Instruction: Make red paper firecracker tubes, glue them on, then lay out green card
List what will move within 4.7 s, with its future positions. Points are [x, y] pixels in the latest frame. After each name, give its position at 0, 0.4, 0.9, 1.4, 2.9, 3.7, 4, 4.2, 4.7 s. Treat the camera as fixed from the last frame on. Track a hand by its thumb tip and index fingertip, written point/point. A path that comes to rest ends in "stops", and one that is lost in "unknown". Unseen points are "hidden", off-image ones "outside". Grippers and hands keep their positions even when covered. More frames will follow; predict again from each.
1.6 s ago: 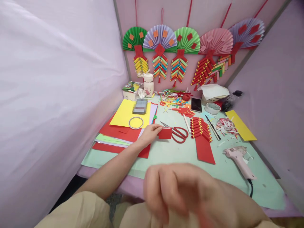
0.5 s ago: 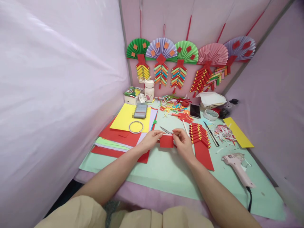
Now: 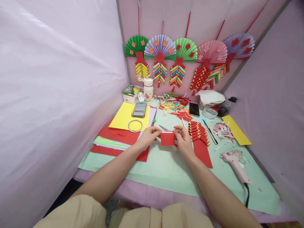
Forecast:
small red paper rectangle: [168, 139] [168, 131] [166, 138] [166, 135] [162, 134] [165, 146] [165, 147] stops
white tape backing strip: [167, 132] [166, 126] [160, 136] [160, 133] hidden hidden hidden hidden hidden
left hand: [162, 132]/[162, 133] [163, 129]/[161, 130] [165, 131]/[162, 133] [161, 127]/[163, 130] [162, 132]/[160, 129] [166, 138]/[167, 140] [166, 140]/[166, 143] stops
right hand: [175, 131]/[174, 129] [174, 130]/[175, 131] [172, 132]/[170, 132] [172, 131]/[172, 133] [173, 131]/[173, 130] [169, 137]/[166, 137] [168, 138]/[166, 139] stops

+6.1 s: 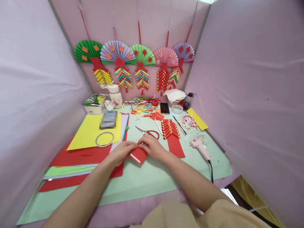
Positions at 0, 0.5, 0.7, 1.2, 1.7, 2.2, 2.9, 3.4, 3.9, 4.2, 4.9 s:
small red paper rectangle: [139, 155] [138, 153] [138, 152] [139, 152] [138, 150] [139, 150] [138, 148] [138, 148] [138, 148] [138, 148] [140, 151]
left hand: [140, 146]/[141, 149] [140, 143]/[138, 145] [138, 142]/[138, 144] [139, 141]/[137, 144] [137, 139]/[137, 142] [140, 141]/[138, 142] [139, 139]/[136, 141] [139, 139]/[136, 141] [139, 139]/[136, 141] [137, 139]/[137, 140] [140, 143]/[140, 143]
right hand: [140, 145]/[138, 145] [140, 143]/[140, 140] [141, 144]/[140, 140] [141, 143]/[140, 139] [142, 142]/[140, 139] [144, 140]/[140, 139] [143, 140]/[140, 140] [143, 140]/[140, 140] [141, 141]/[140, 141] [142, 141]/[140, 141] [142, 143]/[139, 143]

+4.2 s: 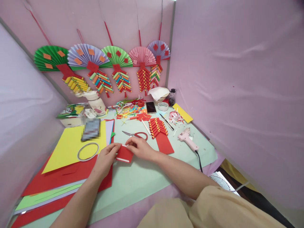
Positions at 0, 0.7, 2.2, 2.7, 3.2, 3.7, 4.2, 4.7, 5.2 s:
small red paper rectangle: [125, 155] [127, 157] [127, 155] [127, 156] [125, 156] [124, 157] [125, 156] [114, 148] [109, 190]
thin yellow paper strip: hidden hidden hidden hidden hidden [120, 104] [117, 126] [127, 153] [138, 164]
white tape backing strip: [125, 146] [126, 147] [135, 125] hidden hidden hidden hidden hidden hidden
left hand: [122, 145]/[123, 146] [125, 149]/[126, 149] [123, 151]/[123, 152] [122, 153]/[123, 154] [121, 153]/[121, 154] [121, 153]/[121, 153] [117, 152]/[120, 151] [109, 146]/[111, 144] [106, 173]/[110, 174]
right hand: [128, 147]/[126, 146] [128, 148]/[125, 149] [136, 124]/[137, 125] [134, 121]/[132, 121] [122, 120]/[122, 122] [120, 104]/[124, 106] [129, 126]/[132, 127] [131, 153]/[133, 156] [128, 150]/[123, 147]

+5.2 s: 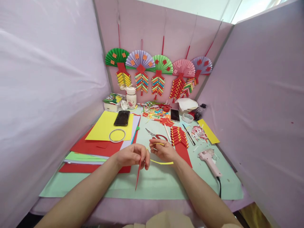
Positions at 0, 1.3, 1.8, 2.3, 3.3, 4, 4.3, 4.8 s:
small red paper rectangle: [138, 173] [149, 143] [150, 142] [151, 146] stops
thin yellow paper strip: [161, 162] [159, 139] [167, 168] [166, 173] [165, 174] [165, 172] [165, 167] [166, 163]
left hand: [140, 158]/[140, 160] [147, 139]/[145, 140] [148, 140]/[146, 140] [151, 144]/[151, 144] [151, 146]/[154, 146] [150, 143]/[151, 147] [146, 141]/[147, 144] [147, 139]/[148, 143]
right hand: [155, 146]/[150, 142] [161, 137]/[159, 136] [154, 144]/[154, 143] [153, 144]/[152, 146] [154, 143]/[155, 147] [154, 143]/[157, 147] [158, 142]/[158, 145] [159, 142]/[159, 144]

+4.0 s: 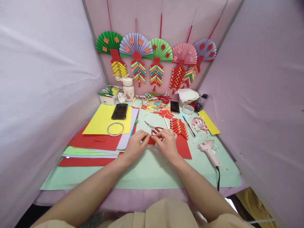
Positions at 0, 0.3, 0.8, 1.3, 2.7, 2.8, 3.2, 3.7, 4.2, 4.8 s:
thin yellow paper strip: [165, 164] [164, 159] [166, 155] [165, 154] [151, 134] [151, 135] [151, 136] [154, 134] [163, 152] [161, 155]
left hand: [148, 136]/[150, 139] [145, 134]/[146, 137] [146, 132]/[146, 136] [146, 132]/[147, 135] [146, 135]/[147, 128] [146, 135]/[147, 129] [151, 135]/[152, 137] [150, 135]/[152, 135] [150, 134]/[151, 136] [150, 135]/[150, 138]
right hand: [153, 135]/[156, 140] [157, 134]/[157, 137] [158, 134]/[158, 137] [158, 135]/[159, 138] [158, 135]/[159, 137] [159, 135]/[159, 137] [157, 136]/[157, 138] [157, 132]/[157, 135] [157, 132]/[160, 133] [155, 135]/[157, 133]

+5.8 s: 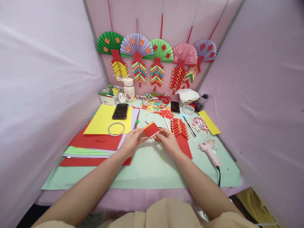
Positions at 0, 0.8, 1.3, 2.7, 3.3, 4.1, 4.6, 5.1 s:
small red paper rectangle: [151, 130] [153, 145] [153, 147] [151, 143] [149, 136] [146, 131] [151, 133] [151, 136]
thin yellow paper strip: [162, 154] [162, 154] [162, 154] [162, 154] [162, 154] [162, 142] [157, 135] hidden
left hand: [146, 129]/[150, 131] [152, 140]/[153, 140] [153, 141]/[153, 143] [149, 137]/[148, 140] [147, 132]/[146, 134] [143, 127]/[141, 129] [149, 132]/[147, 133] [152, 135]/[154, 133]
right hand: [156, 134]/[158, 134] [154, 138]/[151, 137] [154, 138]/[150, 139] unknown

